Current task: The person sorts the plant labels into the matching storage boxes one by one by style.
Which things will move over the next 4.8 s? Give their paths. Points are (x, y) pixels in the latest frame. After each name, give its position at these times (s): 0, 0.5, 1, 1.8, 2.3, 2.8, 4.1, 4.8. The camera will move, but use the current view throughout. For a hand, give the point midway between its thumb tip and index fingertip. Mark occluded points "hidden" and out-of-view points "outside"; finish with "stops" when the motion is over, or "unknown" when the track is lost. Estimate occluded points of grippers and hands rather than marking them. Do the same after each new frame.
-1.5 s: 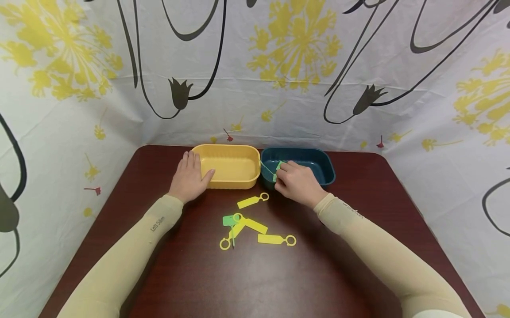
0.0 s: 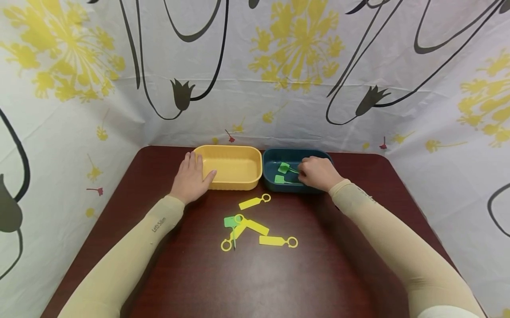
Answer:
right hand: (307, 176) (308, 176) (308, 179) (305, 180) (306, 177) (305, 165) (283, 178) (266, 191)

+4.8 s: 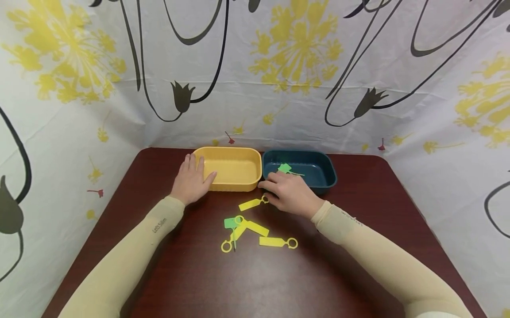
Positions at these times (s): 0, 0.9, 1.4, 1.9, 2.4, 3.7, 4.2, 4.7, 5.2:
green T-shaped plant label: (230, 226) (230, 226) (230, 226) (230, 226) (229, 225) hidden hidden hidden (282, 173)
right hand: (266, 192) (248, 219) (241, 240) (239, 245) (236, 246) (246, 218) (253, 205) (265, 185) (286, 169)

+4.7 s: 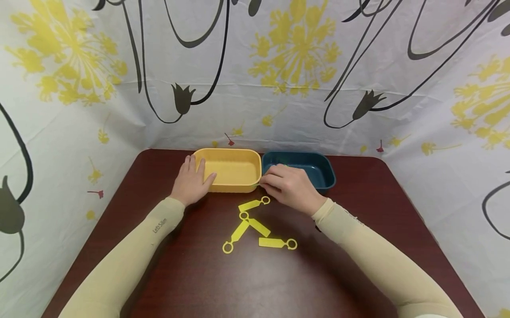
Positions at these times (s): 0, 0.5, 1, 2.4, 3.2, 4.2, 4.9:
right hand: (265, 186) (285, 171) (295, 164) (303, 168) (304, 169) (300, 164) (299, 177)

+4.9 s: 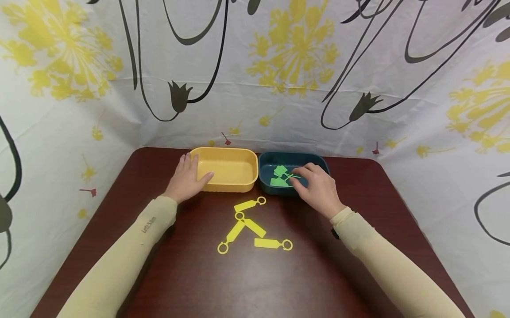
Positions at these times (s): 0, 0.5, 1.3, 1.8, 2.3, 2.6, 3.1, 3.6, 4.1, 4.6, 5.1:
right hand: (296, 178) (304, 172) (318, 169) unknown

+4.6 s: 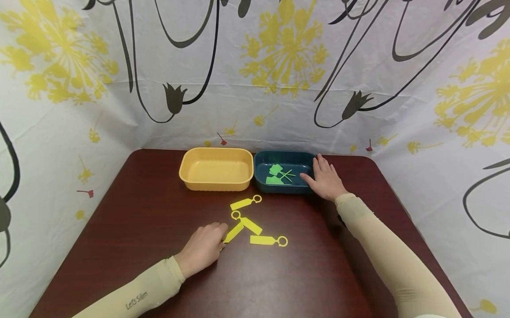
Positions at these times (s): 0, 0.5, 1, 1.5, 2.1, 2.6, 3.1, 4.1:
yellow plant label with ring: (231, 236) (232, 223) (224, 195) (222, 175) (220, 164) (219, 165) (219, 171) (216, 173)
left hand: (228, 244) (225, 230) (222, 204) (221, 183) (220, 170) (220, 168) (218, 173) (215, 177)

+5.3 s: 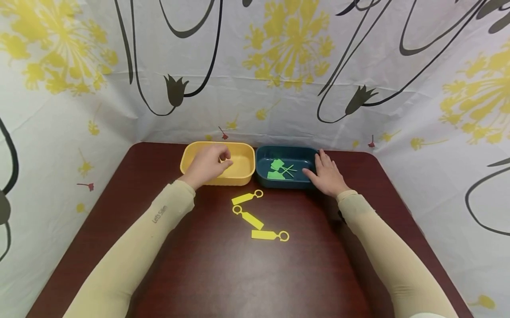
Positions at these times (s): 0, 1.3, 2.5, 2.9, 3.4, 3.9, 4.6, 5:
yellow plant label with ring: (249, 218) (251, 219) (250, 216) (251, 207) (244, 185) (232, 165) (221, 159) (218, 159)
left hand: (235, 162) (256, 220) (253, 219) (253, 209) (246, 188) (233, 169) (222, 161) (219, 160)

